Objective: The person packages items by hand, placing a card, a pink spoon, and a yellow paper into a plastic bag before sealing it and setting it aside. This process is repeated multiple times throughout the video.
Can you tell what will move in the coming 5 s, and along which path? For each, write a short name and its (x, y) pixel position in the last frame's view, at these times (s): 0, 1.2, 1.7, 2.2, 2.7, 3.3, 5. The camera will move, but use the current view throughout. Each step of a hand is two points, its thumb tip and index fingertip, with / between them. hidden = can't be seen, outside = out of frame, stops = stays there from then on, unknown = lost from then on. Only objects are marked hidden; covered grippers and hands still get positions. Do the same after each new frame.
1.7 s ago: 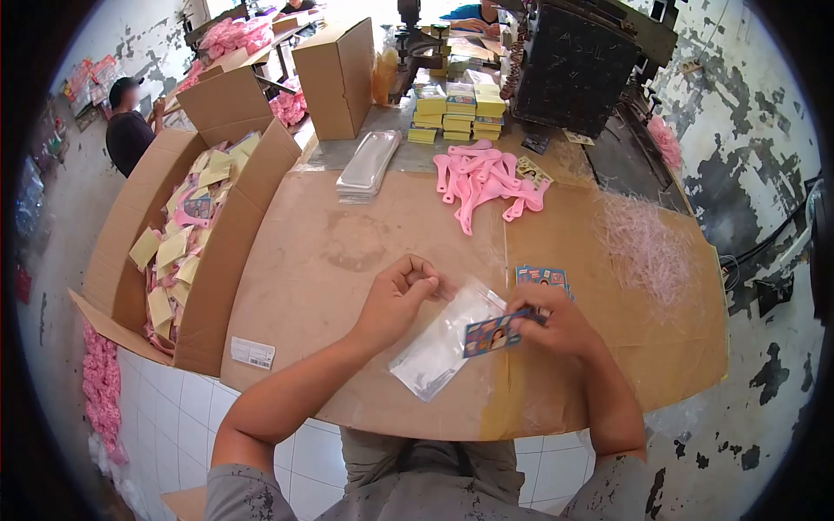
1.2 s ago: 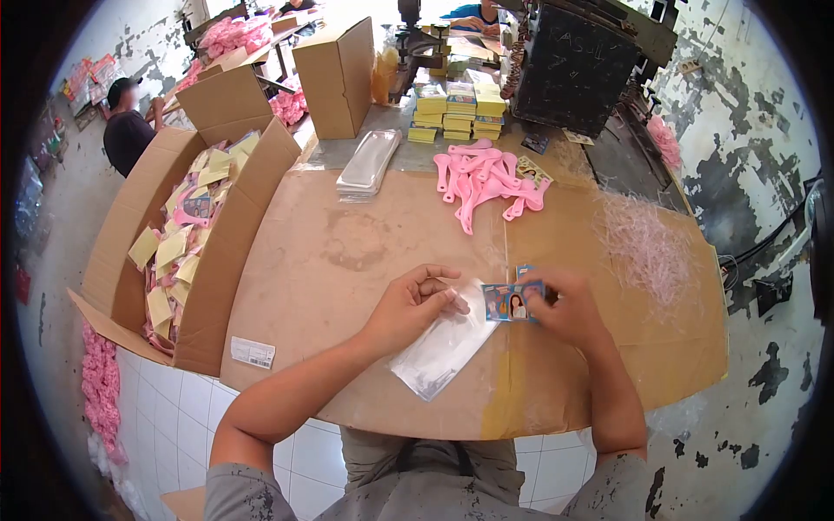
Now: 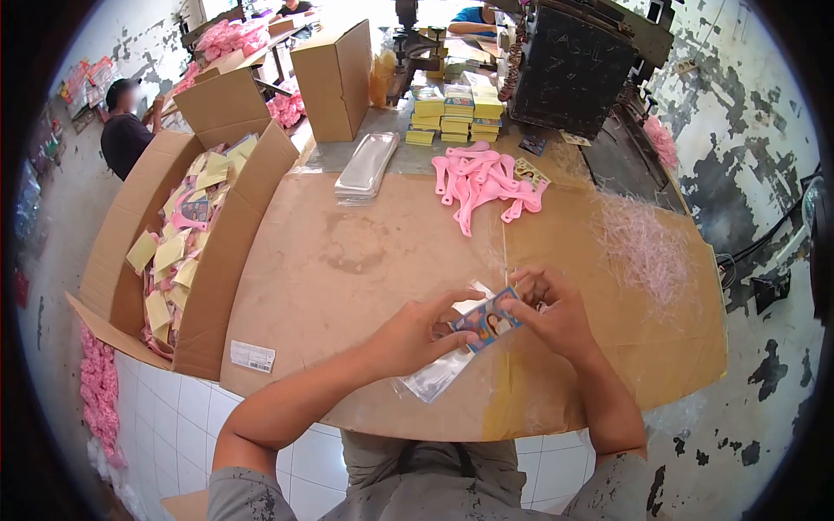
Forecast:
blue picture card with yellow back: (487, 320) (451, 354) (452, 346) (450, 336) (455, 360) (454, 380) (456, 360)
clear plastic bag: (450, 349) (452, 344) (452, 345) (447, 344) (450, 354) (448, 372) (458, 349)
pink plastic spoon: hidden hidden (501, 253) (509, 295) (501, 332) (446, 376) (455, 392)
left hand: (469, 337)/(480, 298) (471, 337)/(477, 322) (467, 326)/(476, 312) (463, 319)/(468, 289) (473, 345)/(484, 331) (466, 357)/(490, 330) (460, 321)/(470, 287)
right hand: (503, 307)/(507, 294) (491, 232)/(490, 201) (507, 259)/(504, 243) (520, 296)/(513, 289) (502, 319)/(492, 302) (497, 359)/(487, 346) (678, 271)/(676, 246)

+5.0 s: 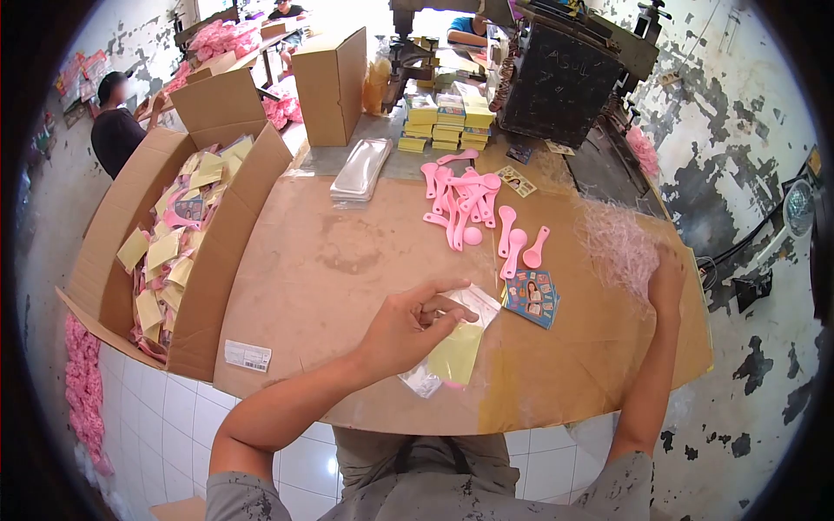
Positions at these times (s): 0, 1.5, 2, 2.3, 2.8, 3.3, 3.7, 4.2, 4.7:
blue picture card with yellow back: (455, 352) (463, 333) (462, 350) (466, 348) (467, 330) (471, 325) (469, 331) (464, 332) (467, 310)
clear plastic bag: (457, 341) (463, 331) (462, 342) (466, 339) (467, 330) (471, 325) (469, 331) (464, 332) (467, 310)
pink plastic spoon: (455, 383) (468, 365) (467, 383) (472, 379) (471, 361) (474, 356) (470, 363) (465, 367) (474, 342)
left hand: (459, 314)/(467, 283) (451, 296)/(458, 291) (451, 298)/(457, 295) (447, 291)/(455, 294) (457, 306)/(462, 295) (450, 303)/(458, 294) (447, 307)/(458, 300) (452, 305)/(455, 298) (455, 298)/(458, 283)
right hand: (659, 271)/(657, 248) (481, 309)/(472, 296) (484, 303)/(479, 296) (487, 299)/(483, 287) (488, 307)/(482, 294) (495, 303)/(488, 296) (498, 308)/(489, 301) (494, 307)/(487, 299) (492, 316)/(485, 301)

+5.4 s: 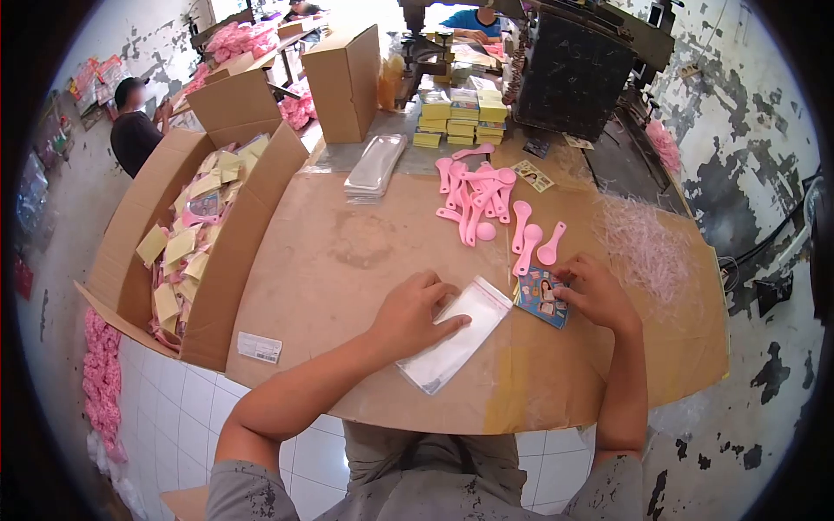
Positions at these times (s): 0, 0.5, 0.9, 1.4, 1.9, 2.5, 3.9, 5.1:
blue picture card with yellow back: (543, 297) (544, 296) (547, 294) (506, 308) (501, 313) (454, 329) (444, 365) (455, 353)
clear plastic bag: (455, 336) (455, 336) (455, 336) (451, 338) (451, 339) (457, 337) (443, 355) (459, 344)
pink plastic spoon: (551, 245) (551, 245) (551, 245) (551, 245) (551, 245) (551, 245) (441, 356) hidden
left hand: (458, 318)/(456, 292) (456, 311)/(453, 296) (462, 311)/(468, 287) (468, 317)/(472, 287) (468, 323)/(474, 287) (465, 312)/(472, 283) (464, 329)/(487, 314) (456, 311)/(466, 284)
right hand: (559, 293)/(558, 277) (560, 298)/(557, 268) (560, 289)/(560, 267) (519, 303)/(512, 290) (517, 305)/(508, 290) (527, 280)/(515, 265) (492, 324)/(470, 304) (471, 302)/(468, 284)

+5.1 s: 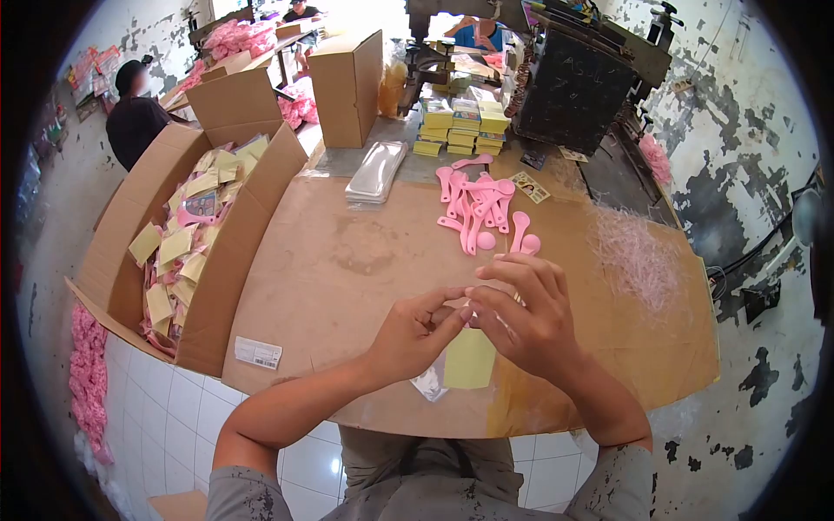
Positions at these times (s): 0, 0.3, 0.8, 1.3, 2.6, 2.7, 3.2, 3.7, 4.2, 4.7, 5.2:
blue picture card with yellow back: (469, 358) (467, 367) (473, 354) (465, 343) (472, 332) (472, 331) (474, 329) (477, 329) (476, 328) (478, 311) hidden
clear plastic bag: (469, 349) (467, 358) (473, 341) (466, 327) (472, 332) (472, 331) (474, 328) (477, 329) (476, 328) (478, 311) hidden
pink plastic spoon: hidden hidden (479, 383) hidden (470, 362) (471, 363) (469, 361) (474, 363) (476, 363) (475, 347) hidden
left hand: (465, 318)/(474, 292) (467, 332)/(476, 295) (467, 311)/(475, 278) (458, 295)/(463, 273) (464, 304)/(470, 298) (461, 303)/(468, 298) (458, 300)/(469, 291) (454, 294)/(468, 295) (459, 303)/(470, 293) (467, 301)/(473, 280) (328, 203)/(334, 184)
right hand: (482, 309)/(481, 291) (483, 305)/(480, 292) (664, 278)/(663, 250) (506, 322)/(499, 287) (495, 308)/(489, 299) (496, 307)/(490, 299) (502, 304)/(494, 295) (509, 302)/(498, 298) (499, 309)/(492, 296) (492, 319)/(486, 298) (555, 292)/(554, 267)

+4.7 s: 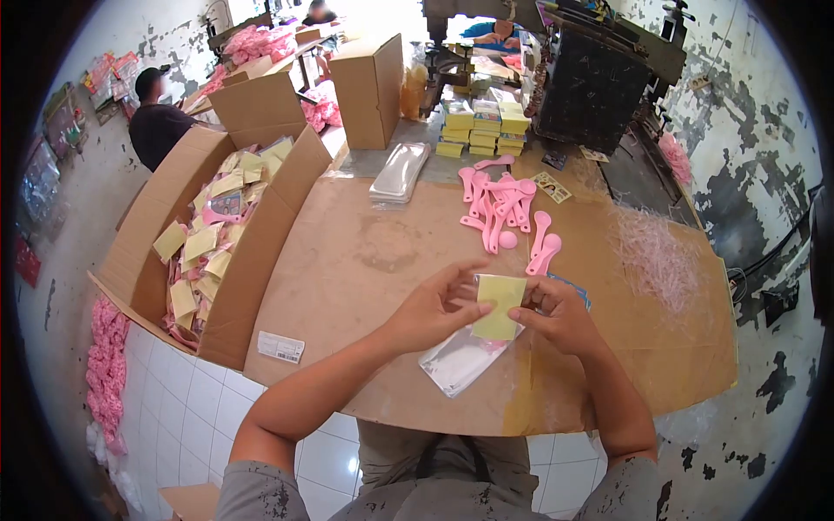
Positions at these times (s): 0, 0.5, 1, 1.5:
left hand: (487, 297)/(494, 277) (353, 200)/(358, 183) (477, 318)/(473, 303) (477, 317)/(475, 306)
right hand: (512, 316)/(507, 295) (575, 290)/(574, 265) (568, 301)/(569, 285) (569, 288)/(573, 277)

